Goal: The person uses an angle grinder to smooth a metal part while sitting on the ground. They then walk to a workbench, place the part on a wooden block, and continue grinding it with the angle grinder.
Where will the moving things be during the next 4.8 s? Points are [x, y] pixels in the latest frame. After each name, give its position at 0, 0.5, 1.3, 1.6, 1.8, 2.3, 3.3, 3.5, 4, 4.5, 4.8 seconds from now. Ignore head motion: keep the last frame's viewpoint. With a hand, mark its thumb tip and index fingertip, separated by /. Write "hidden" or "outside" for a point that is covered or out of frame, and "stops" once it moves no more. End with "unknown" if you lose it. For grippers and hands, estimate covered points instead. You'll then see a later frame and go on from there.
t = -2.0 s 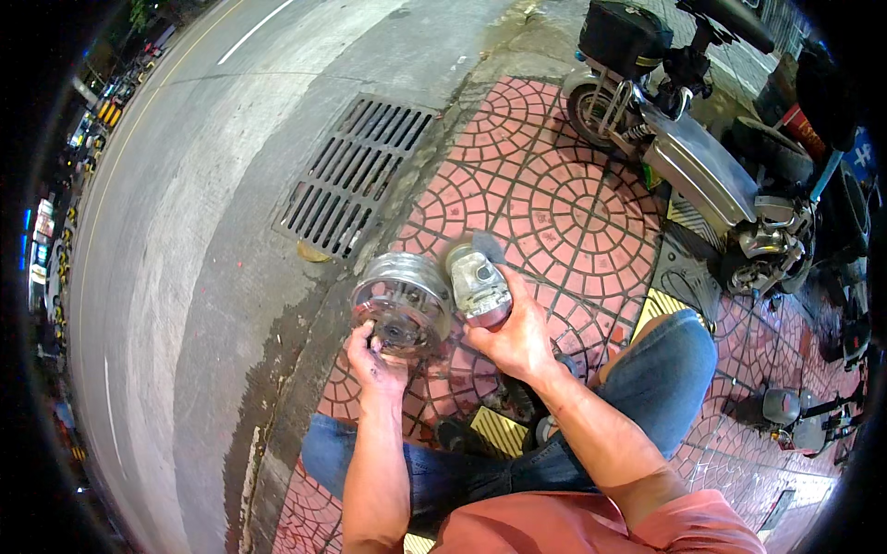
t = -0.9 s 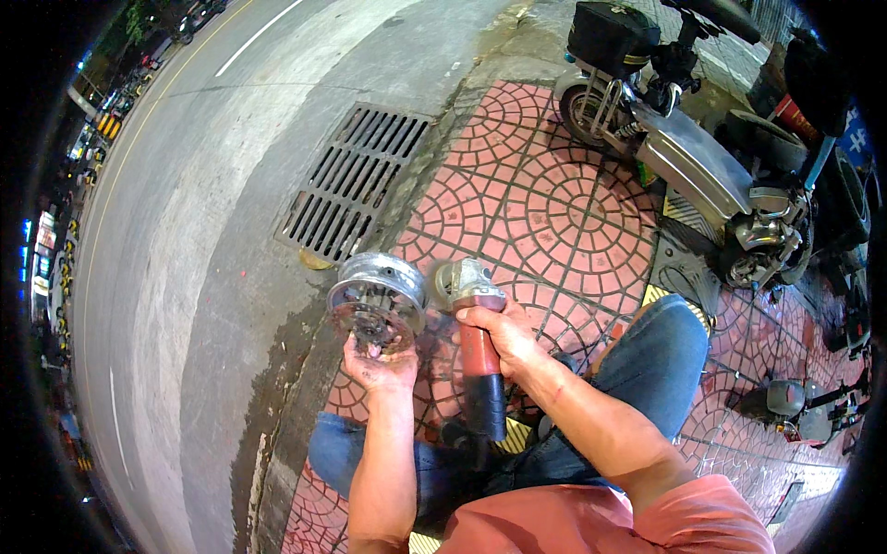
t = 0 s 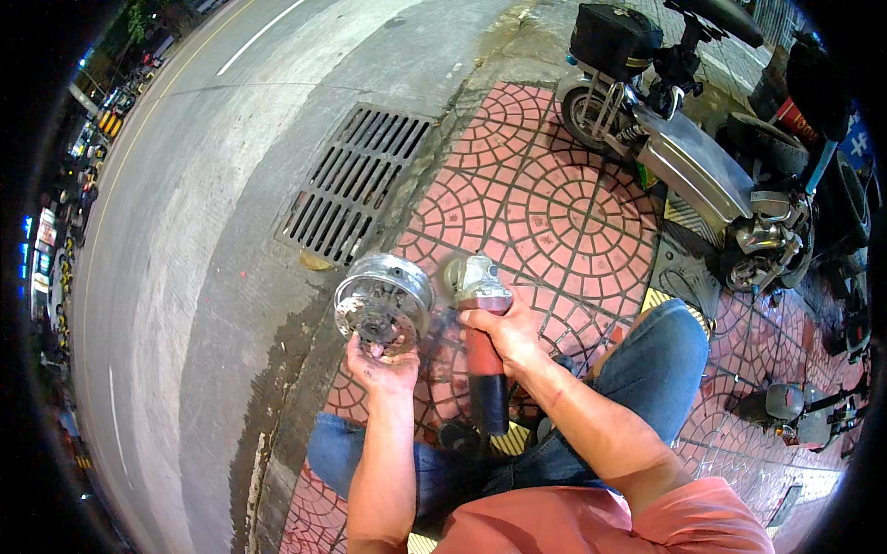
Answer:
silver wheel rim with brake disc: [384, 303] [389, 308] [391, 307] [395, 308] [396, 308] [400, 311] [403, 315] [405, 314] [402, 317] [381, 308] [366, 309]
left hand: [356, 330]/[373, 324] [357, 331]/[374, 318] [356, 327]/[370, 325] [360, 325]/[375, 323] [359, 324]/[371, 330] [362, 330]/[372, 326] [367, 326]/[373, 323] [368, 326]/[375, 323] [367, 330]/[373, 325] [346, 333]/[359, 324] [336, 335]/[351, 323]
right hand: [464, 315]/[479, 292] [457, 316]/[468, 294] [467, 308]/[474, 290] [466, 308]/[477, 286] [470, 302]/[478, 285] [477, 298]/[484, 281] [473, 297]/[477, 286] [471, 303]/[476, 286] [465, 304]/[478, 277] [467, 302]/[475, 285] [454, 309]/[466, 285]

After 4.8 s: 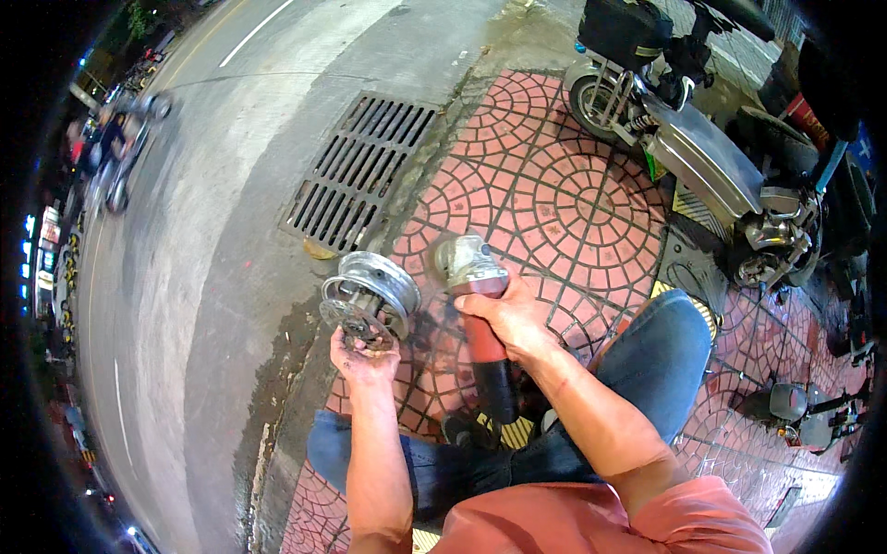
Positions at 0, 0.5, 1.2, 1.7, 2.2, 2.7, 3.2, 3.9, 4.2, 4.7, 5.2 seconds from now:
silver wheel rim with brake disc: [370, 299] [371, 299] [376, 303] [379, 303] [379, 304] [381, 302] [346, 318] [347, 325] [357, 323] [378, 336] [378, 367]
left hand: [340, 325]/[355, 313] [344, 322]/[360, 310] [345, 324]/[360, 311] [343, 319]/[362, 313] [343, 321]/[360, 311] [346, 322]/[362, 311] [314, 330]/[343, 299] [326, 330]/[347, 303] [321, 333]/[349, 297] [327, 339]/[344, 319] [342, 345]/[367, 331]
right hand: [460, 300]/[472, 276] [452, 310]/[458, 293] [452, 311]/[462, 285] [455, 307]/[467, 278] [452, 309]/[467, 275] [460, 295]/[481, 261] [463, 295]/[479, 264] [462, 298]/[480, 263] [462, 297]/[478, 263] [463, 296]/[479, 265] [465, 294]/[485, 260]

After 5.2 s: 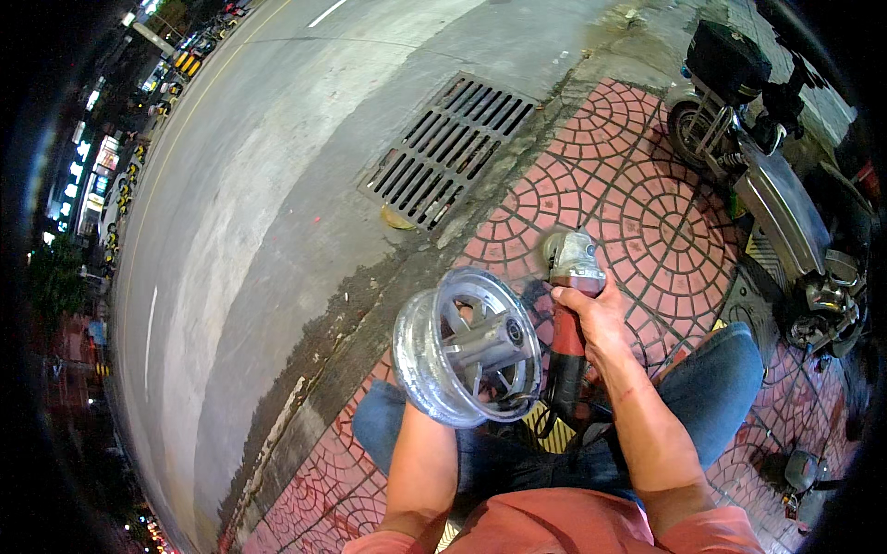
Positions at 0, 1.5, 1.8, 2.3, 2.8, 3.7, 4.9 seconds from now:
silver wheel rim with brake disc: [466, 348] [498, 310] [507, 332] [526, 354] [522, 359] [522, 359] [510, 333]
red and black corded angle grinder: [568, 321] [592, 317] [588, 322] [580, 336] [594, 311] [596, 310] [627, 311]
left hand: [419, 318]/[448, 308] [464, 291]/[474, 291] [473, 314]/[489, 312] [496, 344]/[508, 350] [532, 338]/[532, 328] [435, 283]/[438, 276] [490, 351]/[487, 343]
right hand: [556, 292]/[578, 263] [585, 282]/[603, 264] [581, 284]/[598, 265] [572, 295]/[585, 279] [599, 267]/[610, 262] [604, 265]/[608, 262] [632, 289]/[623, 295]

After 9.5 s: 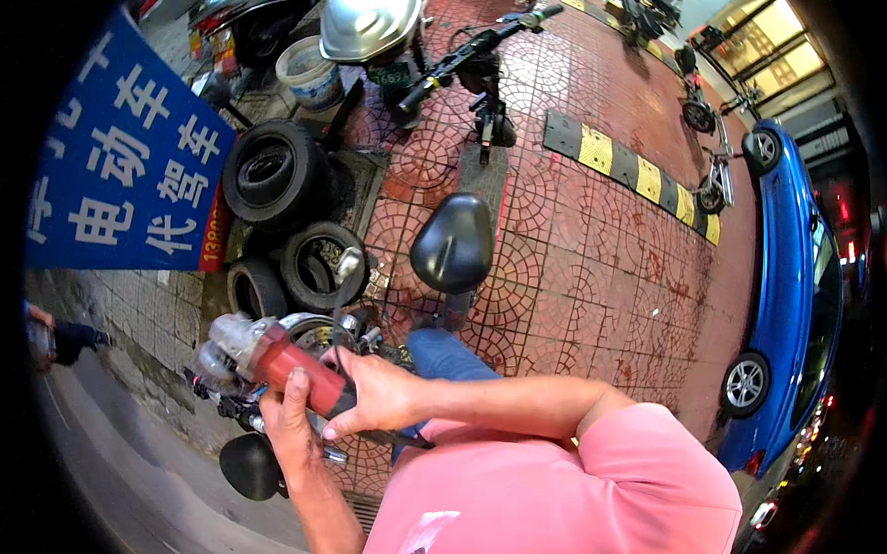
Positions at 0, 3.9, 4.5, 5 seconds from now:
silver wheel rim with brake disc: [316, 346] outside outside outside
left hand: [296, 375]/[300, 362] outside outside outside

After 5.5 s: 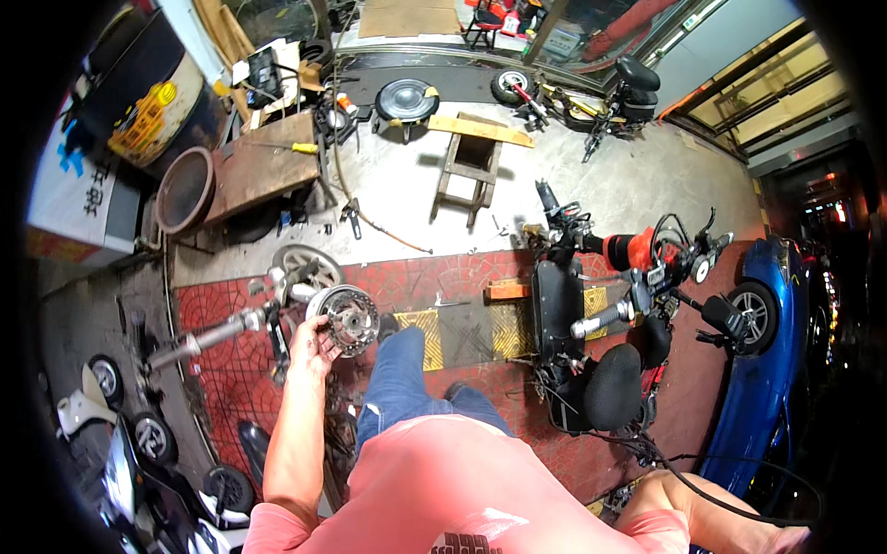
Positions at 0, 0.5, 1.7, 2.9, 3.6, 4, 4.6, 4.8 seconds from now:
silver wheel rim with brake disc: [342, 320] [384, 177] [511, 75] [519, 49] [526, 129] [502, 142] [502, 129] [503, 130]
red and black corded angle grinder: hidden hidden hidden [400, 160] [368, 192] [367, 198] hidden hidden
left hand: [324, 315]/[331, 314] [377, 161]/[379, 168] [511, 58]/[504, 57] [536, 28]/[530, 26] [552, 121]/[544, 116] [530, 126]/[523, 129] [517, 116]/[511, 127] [518, 117]/[508, 129]
right hand: [734, 553]/[774, 515] [808, 482]/[838, 442] unknown

